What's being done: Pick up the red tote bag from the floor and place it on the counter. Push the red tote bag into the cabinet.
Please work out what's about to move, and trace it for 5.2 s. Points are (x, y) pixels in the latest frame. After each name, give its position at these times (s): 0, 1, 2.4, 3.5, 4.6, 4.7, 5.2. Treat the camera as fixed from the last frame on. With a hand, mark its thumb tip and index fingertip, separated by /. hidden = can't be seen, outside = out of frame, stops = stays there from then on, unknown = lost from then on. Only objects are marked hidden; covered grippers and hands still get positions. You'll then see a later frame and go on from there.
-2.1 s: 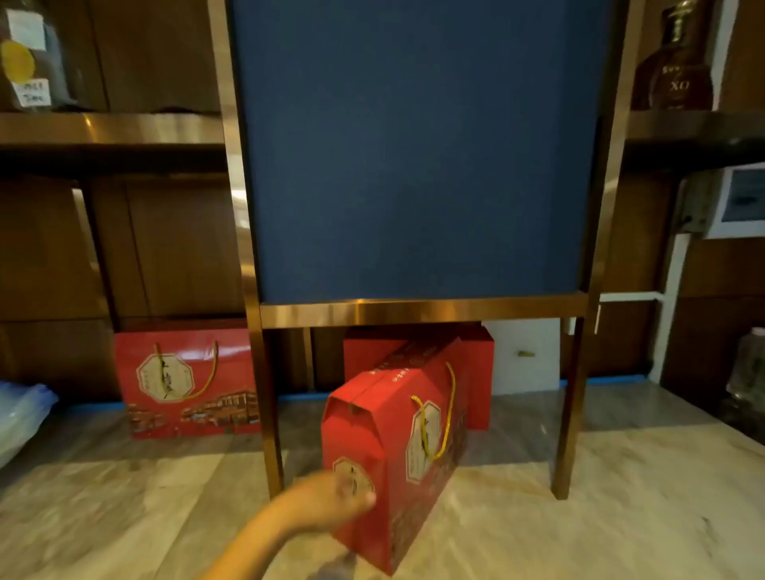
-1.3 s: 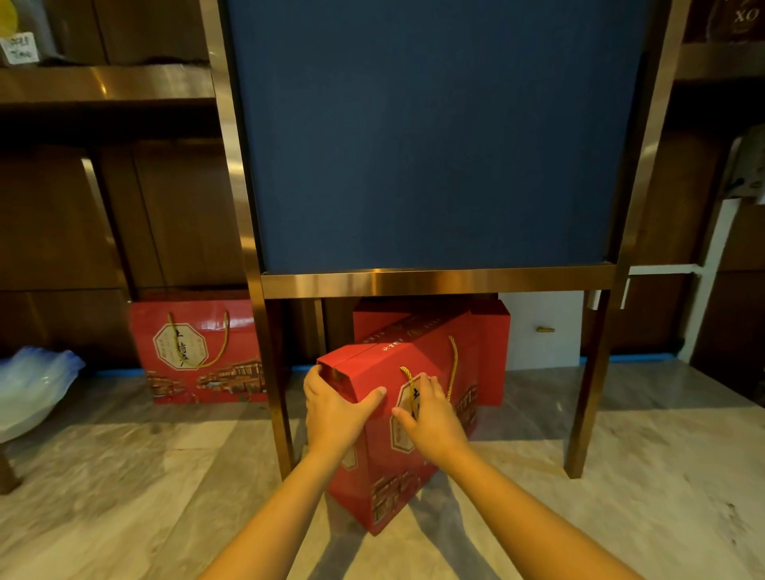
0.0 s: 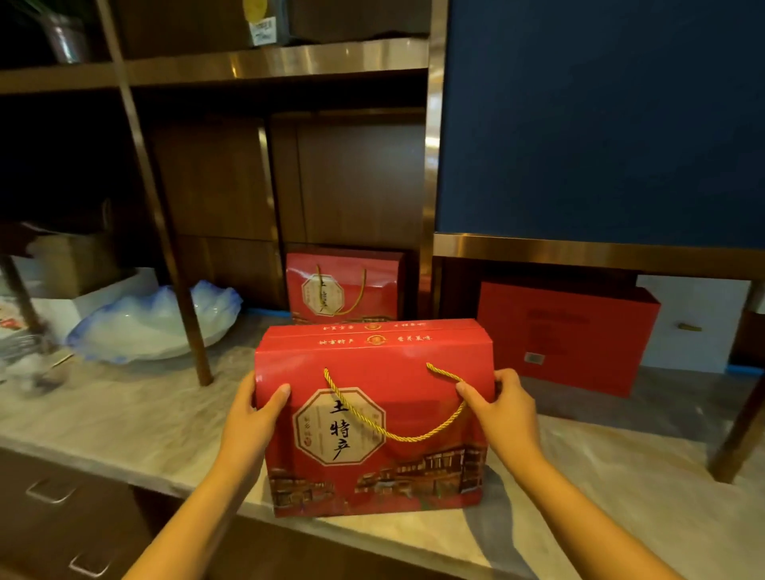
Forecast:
red gift tote box with gold rope handle: (377, 419) (308, 340) (308, 347) (319, 347) stops
left hand: (288, 385)/(281, 362) (236, 292)/(234, 286) (237, 298)/(238, 293) (267, 255)/(268, 258) (307, 263)/(307, 254) (305, 262)/(306, 254) (287, 259)/(287, 252)
right hand: (460, 382)/(482, 379) (352, 311)/(372, 306) (347, 338)/(361, 322) (375, 264)/(388, 259) (385, 268)/(388, 250) (385, 267)/(388, 252) (382, 268)/(387, 262)

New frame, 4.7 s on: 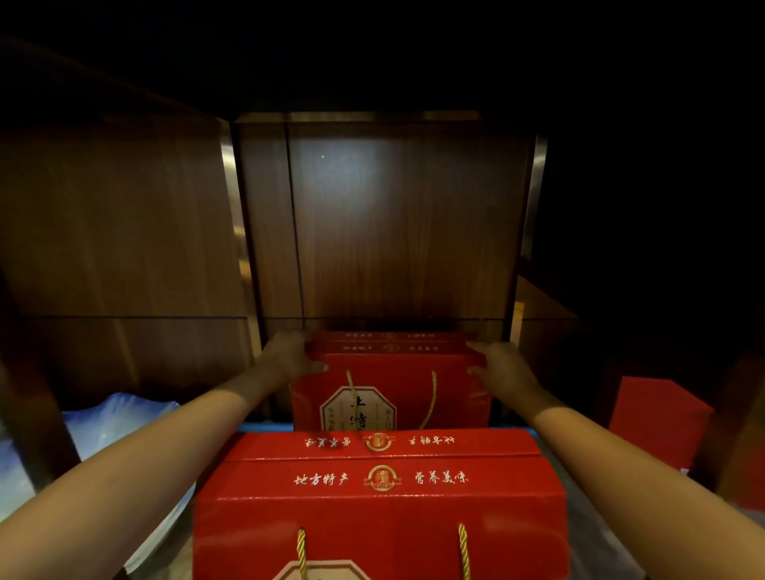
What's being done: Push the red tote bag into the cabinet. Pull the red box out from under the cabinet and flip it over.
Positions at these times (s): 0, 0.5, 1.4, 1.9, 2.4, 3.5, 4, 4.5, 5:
red gift tote box with gold rope handle: (390, 385) (387, 390) (382, 395) (384, 398) (588, 433) stops
flat red box with black end: (663, 428) (663, 428) (663, 428) (663, 428) (663, 428) (663, 428) (663, 428) (746, 443) (756, 446)
left hand: (327, 366)/(320, 346) (303, 373)/(294, 353) (276, 391)/(273, 377) (292, 405)/(283, 392) outside/(340, 532) outside (737, 440)/(693, 377) (672, 384)/(637, 383) (659, 379)/(653, 380)
right hand: (472, 366)/(465, 335) (484, 377)/(479, 359) (494, 390)/(498, 377) (490, 393)/(499, 385) outside/(542, 489) outside outside outside outside

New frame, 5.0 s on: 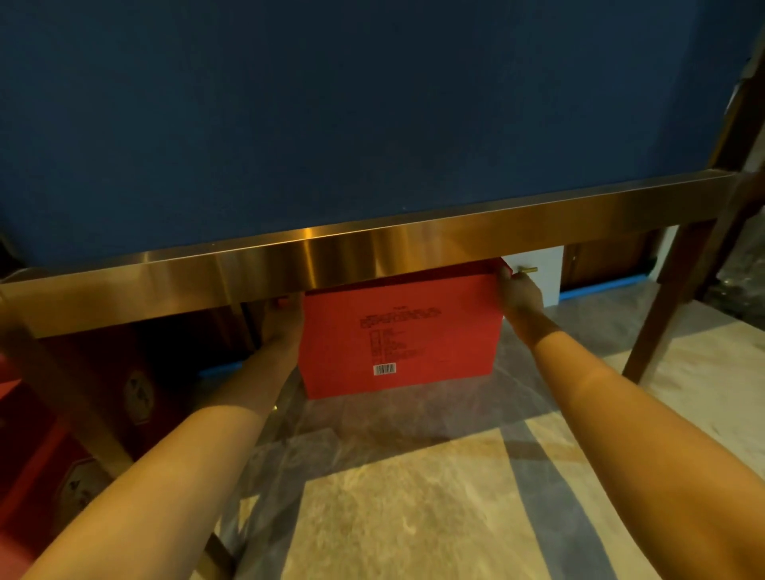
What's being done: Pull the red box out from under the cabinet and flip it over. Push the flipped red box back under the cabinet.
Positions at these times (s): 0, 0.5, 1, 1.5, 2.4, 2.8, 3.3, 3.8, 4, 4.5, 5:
flat red box with black end: (400, 331) (410, 356) (425, 431) (432, 474) (473, 521) (501, 538) outside (432, 479) (416, 452) (422, 428) (413, 423)
left hand: (299, 288)/(306, 288) (289, 335)/(273, 335) (289, 391)/(275, 403) (255, 428)/(266, 419) outside (408, 511)/(433, 417) (429, 536)/(515, 413) (437, 455)/(427, 330) (435, 415)/(404, 319) (433, 393)/(404, 308) (422, 387)/(398, 309)
right hand: (503, 264)/(502, 286) (539, 302)/(532, 318) (577, 324)/(579, 344) (620, 360)/(603, 384) outside/(489, 438) outside/(509, 454) outside/(517, 440) (574, 447)/(547, 342) (540, 381)/(552, 318) (531, 362)/(568, 314) (521, 365)/(559, 321)

